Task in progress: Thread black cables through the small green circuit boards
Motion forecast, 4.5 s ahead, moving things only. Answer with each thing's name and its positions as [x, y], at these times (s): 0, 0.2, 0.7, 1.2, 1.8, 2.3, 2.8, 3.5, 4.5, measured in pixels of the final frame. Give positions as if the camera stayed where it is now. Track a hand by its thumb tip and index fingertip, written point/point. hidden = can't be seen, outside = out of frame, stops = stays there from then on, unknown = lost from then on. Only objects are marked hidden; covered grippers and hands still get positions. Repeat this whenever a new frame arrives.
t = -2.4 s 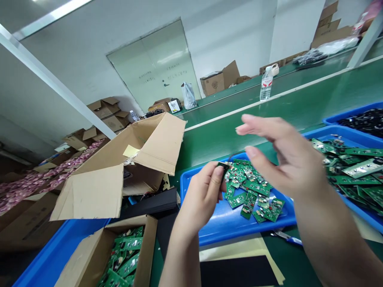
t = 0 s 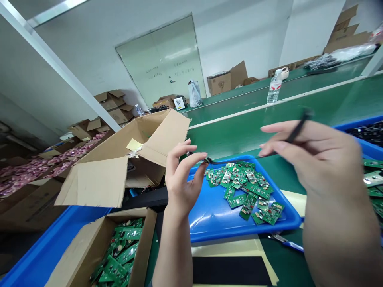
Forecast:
small green circuit board: [199, 159] [197, 160] [211, 167] [219, 172] [226, 179] [224, 193] [243, 201] [219, 186] [212, 189]
flat black cable strip: [263, 155] [273, 172] [258, 200] [268, 207] [230, 166] [232, 173] [240, 170] [251, 165] [259, 176]
left hand: [205, 160]/[207, 156] [205, 163]/[204, 156] [218, 169]/[219, 160] [228, 182]/[225, 159] [234, 190]/[236, 170] [231, 194]/[232, 195] [258, 201]/[252, 199] [215, 171]/[229, 163] [213, 170]/[224, 172]
right hand: [271, 142]/[263, 130] outside/[355, 85] [228, 178]/[233, 193] [226, 183]/[239, 192] [234, 161]/[232, 169] [243, 160]/[230, 170] [254, 165]/[236, 177] [235, 166]/[226, 167] [238, 179]/[230, 176]

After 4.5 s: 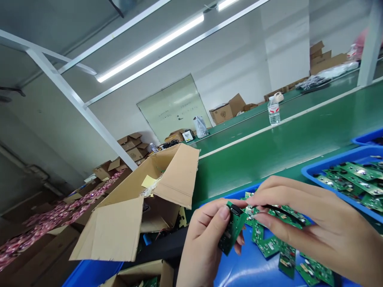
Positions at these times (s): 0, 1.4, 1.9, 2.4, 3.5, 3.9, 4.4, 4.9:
small green circuit board: [232, 228] [238, 222] [239, 229] [237, 232] [234, 231] [239, 229] [241, 222] [231, 226]
flat black cable strip: [278, 210] [245, 196] [244, 208] [248, 215] [269, 213] [269, 208] [269, 212] [267, 216]
left hand: [229, 206]/[242, 207] [238, 201]/[252, 198] [240, 202]/[254, 200] [231, 202]/[249, 213] [228, 200]/[246, 225] [229, 201]/[243, 197] [226, 200]/[231, 182] [228, 214]/[232, 189]
right hand: [258, 215]/[248, 212] [252, 200]/[250, 213] [249, 204]/[242, 218] [248, 204]/[241, 213] [250, 206]/[241, 211] [249, 202]/[242, 207] [248, 200]/[246, 207] [252, 211]/[250, 216]

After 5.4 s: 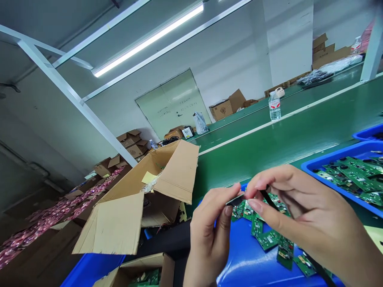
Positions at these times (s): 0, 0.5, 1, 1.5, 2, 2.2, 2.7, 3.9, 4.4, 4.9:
small green circuit board: [235, 202] [239, 200] [240, 198] [239, 198] [238, 192] [240, 190] [237, 192] [240, 191] [237, 185] [236, 186]
flat black cable strip: [272, 204] [288, 234] [286, 230] [286, 232] [284, 231] [286, 232] [284, 238] [283, 241] [277, 236] [280, 237]
left hand: [231, 209]/[242, 186] [230, 203]/[246, 187] [227, 203]/[244, 185] [231, 204]/[248, 183] [232, 201]/[242, 186] [232, 201]/[240, 185] [228, 204]/[238, 188] [227, 202]/[241, 188] [227, 195]/[237, 180] [230, 195]/[237, 183]
right hand: [250, 197]/[254, 194] [245, 193]/[251, 192] [241, 195]/[251, 189] [240, 191]/[252, 187] [244, 187]/[257, 187] [239, 192]/[251, 189] [245, 193]/[258, 188] [241, 195]/[257, 190] [233, 200]/[244, 191] [235, 198]/[252, 190]

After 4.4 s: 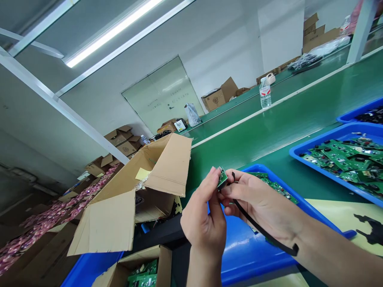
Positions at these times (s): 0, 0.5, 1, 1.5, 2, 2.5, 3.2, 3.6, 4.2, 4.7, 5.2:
small green circuit board: [221, 179] [220, 180] [220, 178] [209, 192] [213, 197] [211, 197] [205, 191] [202, 189] [207, 194] [204, 209] [211, 213]
flat black cable strip: [258, 227] [261, 228] [257, 212] [242, 184] [243, 183] [240, 184] [273, 173] [334, 173] [373, 234] [321, 217] [254, 203]
left hand: [213, 189]/[221, 174] [216, 188]/[221, 176] [214, 187]/[221, 174] [214, 188]/[219, 180] [220, 188]/[225, 185] [219, 191]/[225, 189] [206, 194]/[209, 188] [202, 195]/[198, 188] [211, 201]/[212, 194] [211, 205]/[215, 202] [219, 206]/[225, 204]
right hand: [216, 196]/[228, 184] [218, 193]/[236, 183] [222, 177]/[233, 171] [224, 187]/[220, 187] [228, 179]/[227, 184] [226, 181]/[230, 182] [246, 161]/[254, 157] [319, 173]/[313, 174] outside/[370, 237] [287, 207]/[295, 209] [238, 198]/[234, 211]

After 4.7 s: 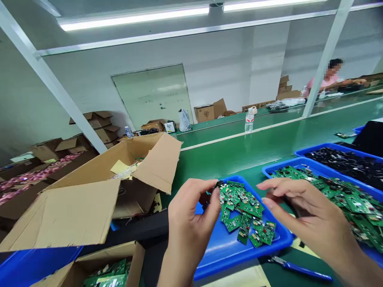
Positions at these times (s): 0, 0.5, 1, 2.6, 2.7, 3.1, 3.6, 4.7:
flat black cable strip: [290, 205] [249, 191] [239, 191] hidden hidden hidden [230, 182] [249, 188]
left hand: [216, 190]/[222, 187] [220, 194]/[227, 191] [220, 192]/[226, 188] [220, 195]/[224, 205] [220, 194]/[224, 210] [221, 194]/[225, 210] [217, 192]/[222, 199] [211, 190]/[219, 182]
right hand: [268, 200]/[275, 200] [235, 189]/[234, 196] [234, 187]/[231, 194] unknown

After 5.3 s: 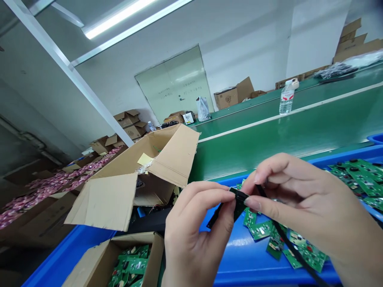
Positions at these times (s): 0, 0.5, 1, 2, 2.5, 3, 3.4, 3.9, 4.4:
small green circuit board: [229, 209] [235, 207] [236, 203] [229, 197] [230, 193] [221, 194] [230, 203] [232, 212] [230, 214]
flat black cable strip: [282, 234] [288, 241] [287, 237] [279, 247] [280, 244] [273, 225] [273, 210] [275, 207] [278, 197]
left hand: [224, 202]/[238, 203] [223, 206]/[236, 208] [222, 202]/[233, 200] [218, 198]/[228, 198] [222, 199]/[233, 203] [226, 197]/[236, 198] [230, 199]/[245, 191] [229, 202]/[241, 199] [228, 204]/[228, 204]
right hand: [243, 196]/[254, 191] [236, 200]/[250, 194] [239, 192]/[252, 192] [233, 198]/[252, 197] [237, 189]/[253, 195] [243, 180]/[244, 175] [245, 187]/[249, 183] [249, 199]/[241, 211] [252, 190]/[250, 198]

